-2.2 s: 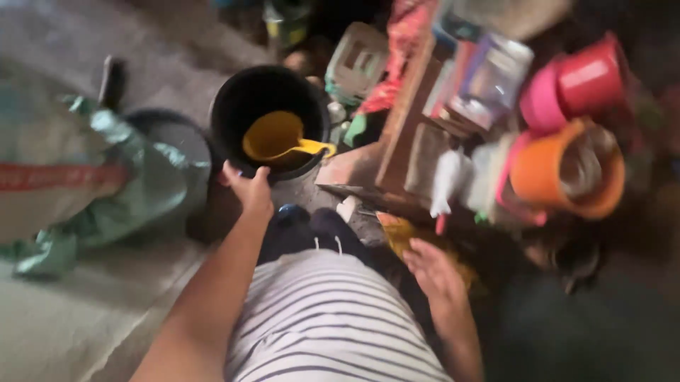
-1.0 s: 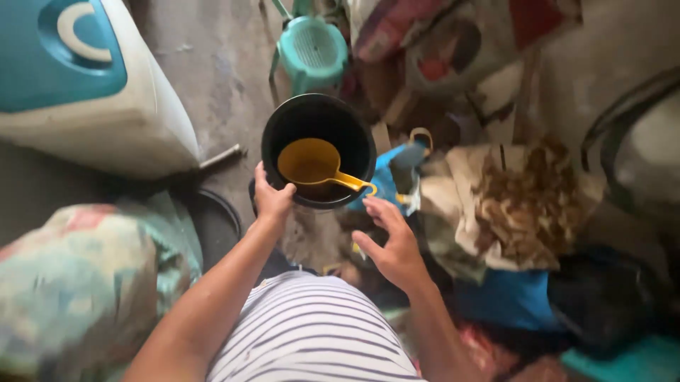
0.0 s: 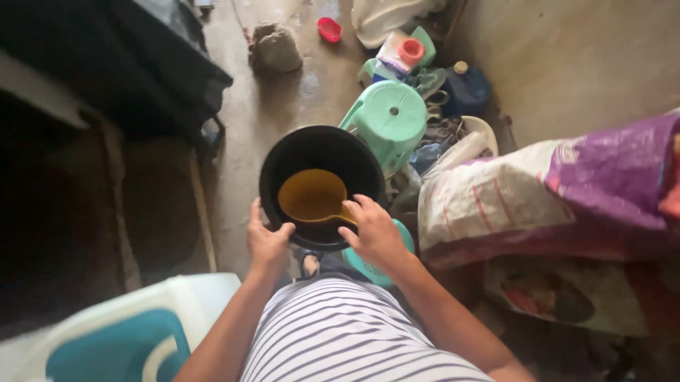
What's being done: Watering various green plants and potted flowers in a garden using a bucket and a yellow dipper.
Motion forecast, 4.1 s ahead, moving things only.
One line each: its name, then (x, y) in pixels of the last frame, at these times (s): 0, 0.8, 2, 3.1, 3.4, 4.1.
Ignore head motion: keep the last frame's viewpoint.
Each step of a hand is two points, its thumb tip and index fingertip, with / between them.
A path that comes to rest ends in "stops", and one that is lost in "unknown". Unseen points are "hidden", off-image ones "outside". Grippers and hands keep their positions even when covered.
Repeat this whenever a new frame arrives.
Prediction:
black plastic bucket: (322, 188) (318, 13) outside outside outside outside
yellow plastic dipper: (314, 196) (306, 9) outside outside outside outside
left hand: (291, 224)/(267, 194) (282, 30)/(270, 3) outside outside outside outside
right hand: (341, 231)/(346, 201) (323, 42)/(326, 19) outside outside outside outside

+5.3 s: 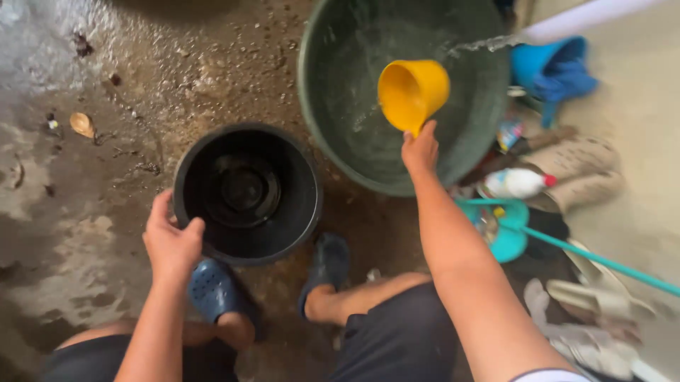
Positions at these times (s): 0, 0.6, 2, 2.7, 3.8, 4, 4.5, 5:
black plastic bucket: (248, 193) (266, 135) (259, 134) stops
yellow plastic dipper: (413, 94) (376, 70) (381, 40) (370, 78) (311, 71) (314, 69) (424, 66) (367, 78)
left hand: (200, 222)/(175, 194) (216, 156)/(197, 130) (213, 145)/(190, 131) (210, 146)/(189, 132) (221, 144)/(190, 128) (216, 146)/(189, 130) stops
right hand: (407, 132)/(424, 125) (384, 101)/(387, 107) (386, 94)/(398, 84) (378, 112)/(379, 112) (345, 115)/(354, 103) (355, 113)/(352, 92) (410, 101)/(421, 97) (378, 111)/(373, 118)

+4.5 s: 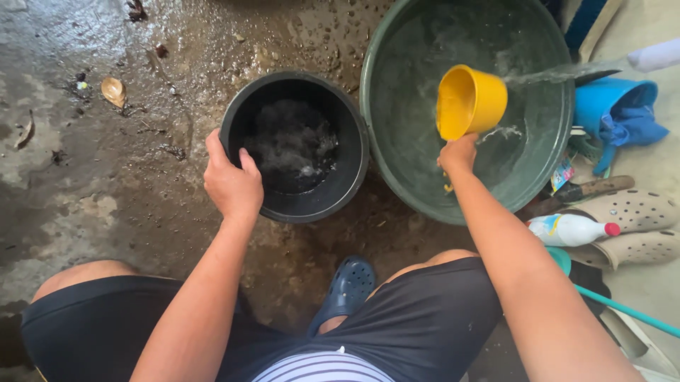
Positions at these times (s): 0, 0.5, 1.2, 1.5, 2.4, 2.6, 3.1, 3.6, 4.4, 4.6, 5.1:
yellow plastic dipper: (471, 103) (415, 104) (401, 83) (376, 78) (431, 113) (415, 106) (413, 93) (399, 69) (476, 107) (438, 113) (420, 98)
left hand: (243, 149)/(221, 128) (246, 147)/(222, 127) (256, 143)/(227, 122) (255, 145)/(225, 123) (246, 150)/(222, 126) (250, 148)/(225, 124) (254, 146)/(225, 124) (255, 147)/(223, 123) (246, 156)/(221, 131) (248, 156)/(222, 132) (254, 148)/(225, 125)
right hand: (451, 136)/(463, 134) (420, 140)/(413, 147) (415, 135)/(421, 128) (404, 132)/(417, 119) (424, 143)/(435, 137) (423, 143)/(418, 144) (424, 142)/(426, 154) (417, 131)/(426, 119) (458, 144)/(472, 136) (431, 149)/(439, 141) (427, 141)/(420, 146)

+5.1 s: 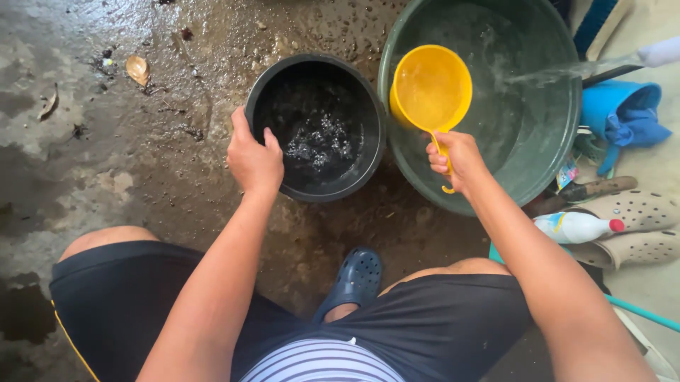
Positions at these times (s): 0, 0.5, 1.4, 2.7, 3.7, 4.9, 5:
black plastic bucket: (316, 128) (317, 126) (312, 127) (318, 121) (395, 302) outside outside
yellow plastic dipper: (431, 90) (420, 77) (479, 107) (426, 60) outside outside outside
left hand: (268, 130)/(241, 105) (271, 130)/(243, 105) (259, 137)/(217, 119) (369, 169)/(344, 175) (475, 338)/(418, 341) outside outside
right hand: (436, 133)/(429, 138) (431, 128)/(432, 136) (469, 140)/(477, 131) (452, 125)/(457, 99) outside outside outside

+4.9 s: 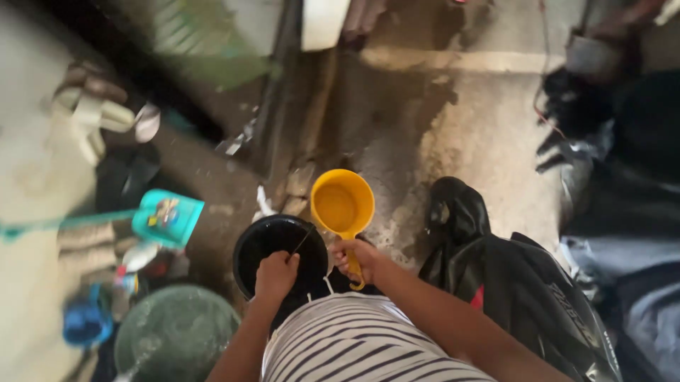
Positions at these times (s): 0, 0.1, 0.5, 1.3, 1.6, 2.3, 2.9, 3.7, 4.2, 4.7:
black plastic bucket: (279, 259) (289, 246) (336, 162) outside outside outside outside outside outside outside
yellow plastic dipper: (342, 204) (360, 195) (423, 142) outside outside outside outside outside outside outside
left hand: (296, 254)/(289, 263) (308, 241)/(300, 249) (359, 152)/(350, 164) outside outside outside outside outside outside outside
right hand: (332, 246)/(342, 251) (342, 236)/(348, 240) (389, 161)/(373, 150) outside outside outside outside outside outside outside

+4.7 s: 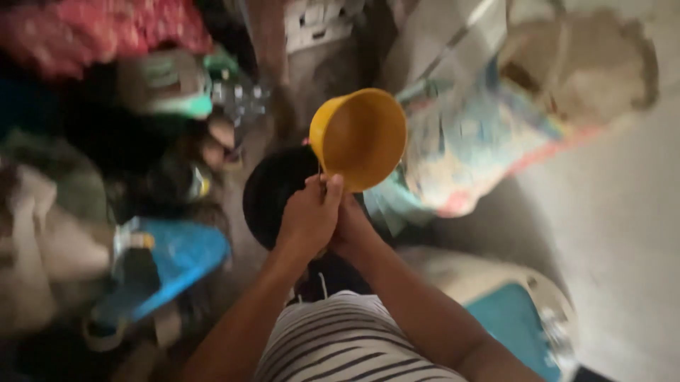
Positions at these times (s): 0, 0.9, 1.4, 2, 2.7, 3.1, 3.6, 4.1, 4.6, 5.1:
black plastic bucket: (297, 202) outside hidden hidden hidden hidden hidden hidden outside (392, 241)
yellow plastic dipper: (358, 140) outside hidden hidden hidden hidden hidden hidden outside (433, 235)
left hand: (336, 175)/(333, 185) outside unknown
right hand: (333, 177)/(309, 184) outside unknown

